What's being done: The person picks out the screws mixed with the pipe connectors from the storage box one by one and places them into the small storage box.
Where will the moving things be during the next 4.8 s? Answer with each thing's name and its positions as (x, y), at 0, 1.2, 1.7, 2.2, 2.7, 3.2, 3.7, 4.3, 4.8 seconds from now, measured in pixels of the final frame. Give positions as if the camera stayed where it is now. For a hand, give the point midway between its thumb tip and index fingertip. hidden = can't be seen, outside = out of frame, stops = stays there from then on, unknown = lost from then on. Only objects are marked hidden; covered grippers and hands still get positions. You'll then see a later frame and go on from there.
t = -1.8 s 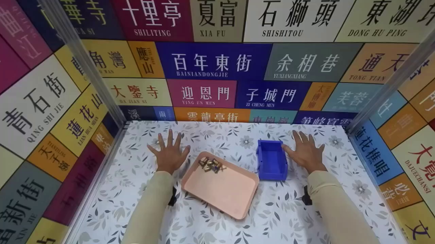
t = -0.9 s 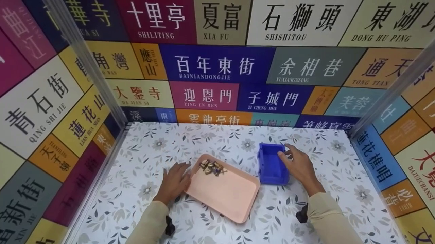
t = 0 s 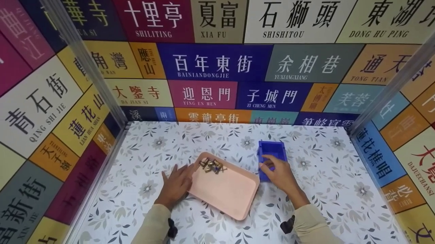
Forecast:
right hand: (264, 157) (236, 160) (224, 158) (213, 158) (205, 160) (200, 163) stops

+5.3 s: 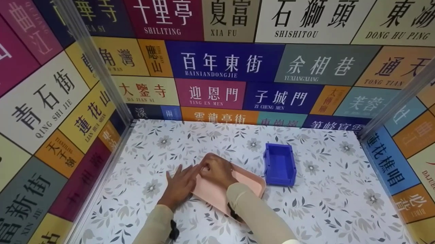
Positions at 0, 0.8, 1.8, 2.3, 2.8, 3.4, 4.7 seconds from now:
small metal screw: hidden (202, 170) (209, 164) (228, 159) (247, 161) (267, 157) (277, 157)
right hand: (207, 165) (209, 165) (217, 158) (233, 152) (253, 151) (274, 149) (282, 150)

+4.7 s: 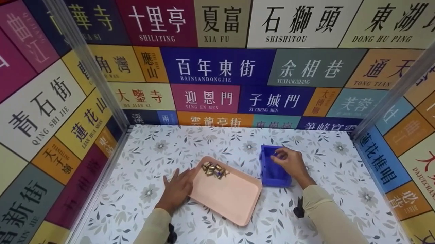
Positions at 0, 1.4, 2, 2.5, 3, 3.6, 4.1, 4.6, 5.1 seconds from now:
right hand: (277, 152) (276, 152) (262, 153) (247, 154) (229, 157) (219, 162) (217, 165) (216, 168) (216, 168)

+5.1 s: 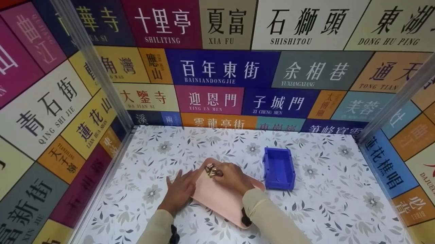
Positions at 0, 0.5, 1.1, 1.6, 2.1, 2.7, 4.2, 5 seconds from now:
small metal screw: hidden hidden hidden (215, 177) (218, 175) (228, 168) (270, 160) (280, 161)
right hand: (219, 170) (219, 171) (223, 175) (220, 174) (225, 169) (235, 162) (274, 154) (286, 155)

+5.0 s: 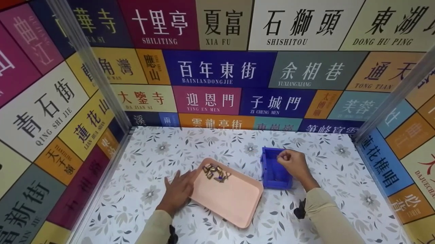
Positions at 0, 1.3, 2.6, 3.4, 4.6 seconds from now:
right hand: (283, 155) (283, 157) (268, 157) (238, 161) (223, 169)

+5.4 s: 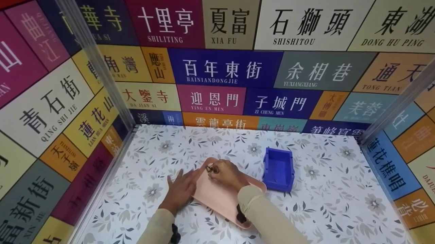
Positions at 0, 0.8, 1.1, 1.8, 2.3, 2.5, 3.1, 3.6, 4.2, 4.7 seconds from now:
small metal screw: hidden hidden hidden (213, 174) (220, 170) (222, 168) (231, 168) (245, 167) (265, 165) (273, 165)
right hand: (215, 168) (213, 167) (213, 167) (217, 168) (224, 166) (227, 164) (236, 161) (250, 157) (271, 157) (279, 158)

